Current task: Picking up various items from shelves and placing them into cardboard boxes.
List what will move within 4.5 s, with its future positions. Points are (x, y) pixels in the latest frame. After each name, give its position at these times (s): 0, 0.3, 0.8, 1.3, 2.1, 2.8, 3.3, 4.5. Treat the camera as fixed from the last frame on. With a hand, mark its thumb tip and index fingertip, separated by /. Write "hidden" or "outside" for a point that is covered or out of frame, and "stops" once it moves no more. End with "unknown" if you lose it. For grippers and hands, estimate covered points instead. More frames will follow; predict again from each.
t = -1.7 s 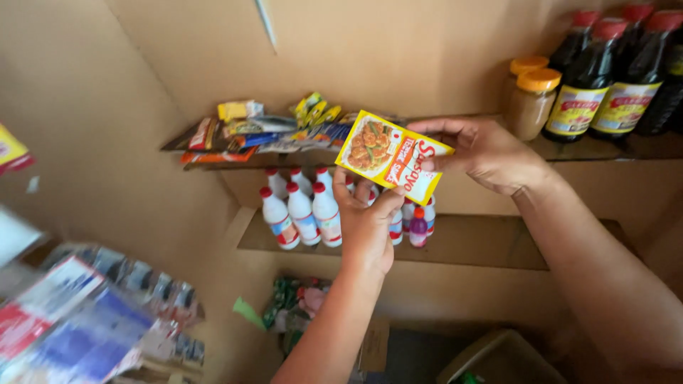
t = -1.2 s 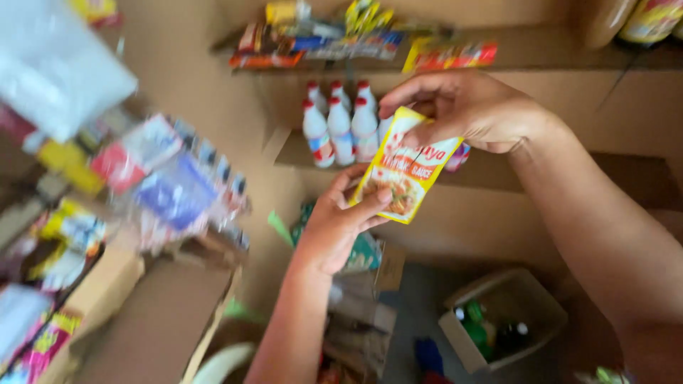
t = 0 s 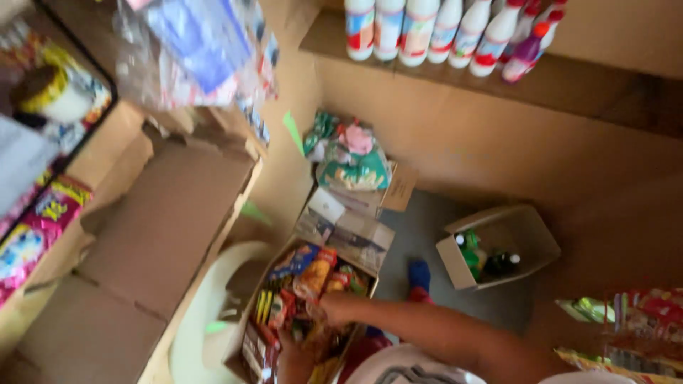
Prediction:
red and yellow sauce sachets: outside outside outside outside outside (321, 285) (331, 312) hidden
left hand: (315, 340)/(276, 326) (326, 282)/(307, 273) (461, 92)/(452, 83) outside (541, 23)/outside (315, 288)/(312, 300) (322, 320)/(310, 315) (471, 7)/outside
right hand: (323, 323)/(329, 315) (328, 275)/(325, 279) (506, 47)/(495, 30) outside outside (330, 281)/(329, 276) (335, 291)/(335, 286) outside

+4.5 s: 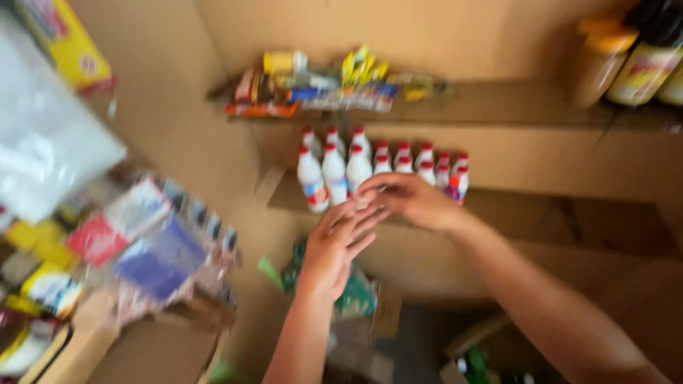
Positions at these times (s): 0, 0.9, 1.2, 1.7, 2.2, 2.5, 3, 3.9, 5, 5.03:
yellow, blue and white sachets: (416, 84) (407, 103) (413, 104) (438, 108) (435, 101) (411, 131) (345, 287) outside hidden hidden
left hand: (349, 216)/(354, 205) (407, 102)/(412, 101) (415, 95)/(418, 94) (429, 104)/(429, 98) (421, 99)/(402, 85) (394, 123)/(378, 110) (308, 244)/(313, 241) outside outside outside/(255, 383)
right hand: (373, 200)/(361, 194) (415, 94)/(416, 96) (422, 96)/(414, 98) (441, 100)/(434, 95) (445, 91)/(440, 58) (420, 125)/(407, 101) (342, 284)/(338, 251) outside (278, 382)/(271, 367) (279, 371)/(273, 358)

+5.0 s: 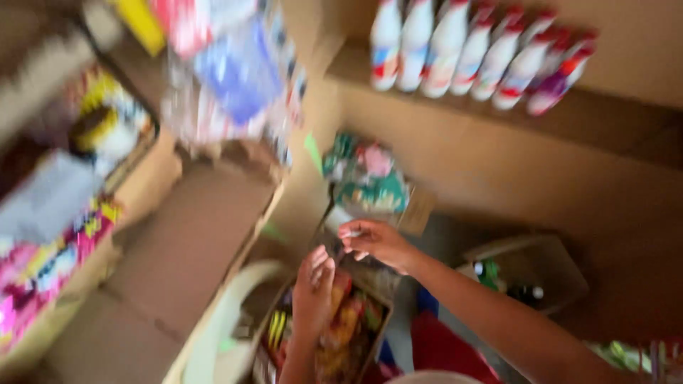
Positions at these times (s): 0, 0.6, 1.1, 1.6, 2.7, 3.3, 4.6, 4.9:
bunch of blue Nestea and white sachets: outside outside outside outside (489, 14) (485, 21) outside outside
left hand: (330, 265)/(323, 248) (486, 2)/outside outside outside (477, 34)/(465, 3) (473, 51)/(447, 4) (484, 17)/outside (497, 4)/outside
right hand: (350, 241)/(342, 230) outside outside outside (530, 13)/outside outside outside outside

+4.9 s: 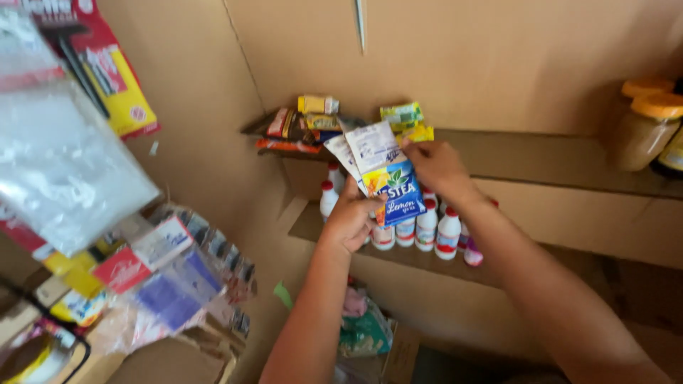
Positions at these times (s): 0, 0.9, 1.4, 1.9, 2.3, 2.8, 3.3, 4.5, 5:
bunch of blue Nestea and white sachets: (385, 179) outside outside stops
small yellow carton: (318, 105) (318, 105) (318, 105) (318, 105) (318, 105) (329, 106) (324, 101) outside outside
strip of small yellow sachets: (416, 135) hidden hidden (396, 140) stops
left hand: (385, 201)/(374, 164) outside outside (288, 304)/(281, 278) (333, 154)/(321, 139) (308, 86)/(303, 97) (306, 92)/(304, 91) outside outside
right hand: (403, 142)/(410, 158) outside outside (304, 264)/(297, 257) (387, 117)/(383, 107) (350, 107)/(350, 102) (344, 112)/(344, 110) outside outside

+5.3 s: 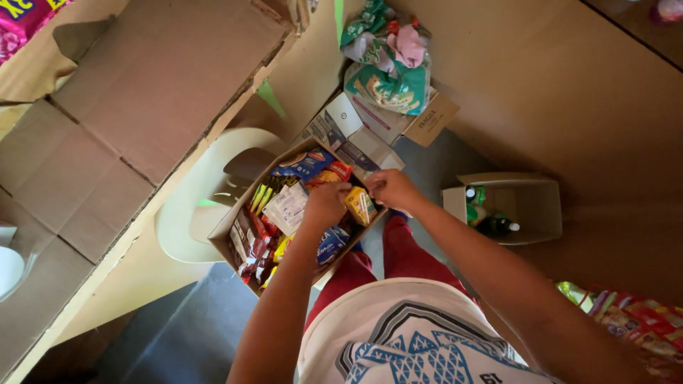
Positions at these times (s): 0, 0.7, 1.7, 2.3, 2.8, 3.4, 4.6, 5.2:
green and yellow sachet: outside outside outside outside (555, 26) (347, 186) hidden hidden
left hand: (343, 195)/(350, 188) (462, 44)/(470, 24) outside outside (535, 21)/(512, 17) (340, 195)/(327, 181) (355, 159)/(356, 147) outside
right hand: (372, 194)/(367, 188) (538, 4)/outside outside unknown

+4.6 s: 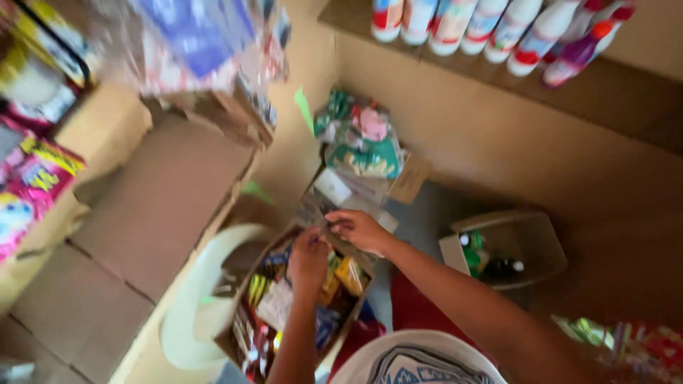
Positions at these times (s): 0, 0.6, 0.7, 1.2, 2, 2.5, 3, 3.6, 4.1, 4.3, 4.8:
strip of small yellow sachets: outside outside outside outside (469, 28) (306, 262) (314, 298) (320, 288) (339, 283) (339, 283) hidden
left hand: (321, 243)/(321, 233) outside outside outside (445, 54)/(430, 16) (307, 266)/(297, 245) (314, 308)/(307, 289) (316, 304)/(304, 273) (321, 238)/(315, 223) (349, 166)/(342, 150) outside
right hand: (340, 231)/(327, 218) outside outside outside (483, 53)/(467, 17) (319, 276)/(307, 250) (333, 304)/(311, 286) (332, 295)/(316, 273) (335, 229)/(328, 220) (367, 153)/(359, 145) outside

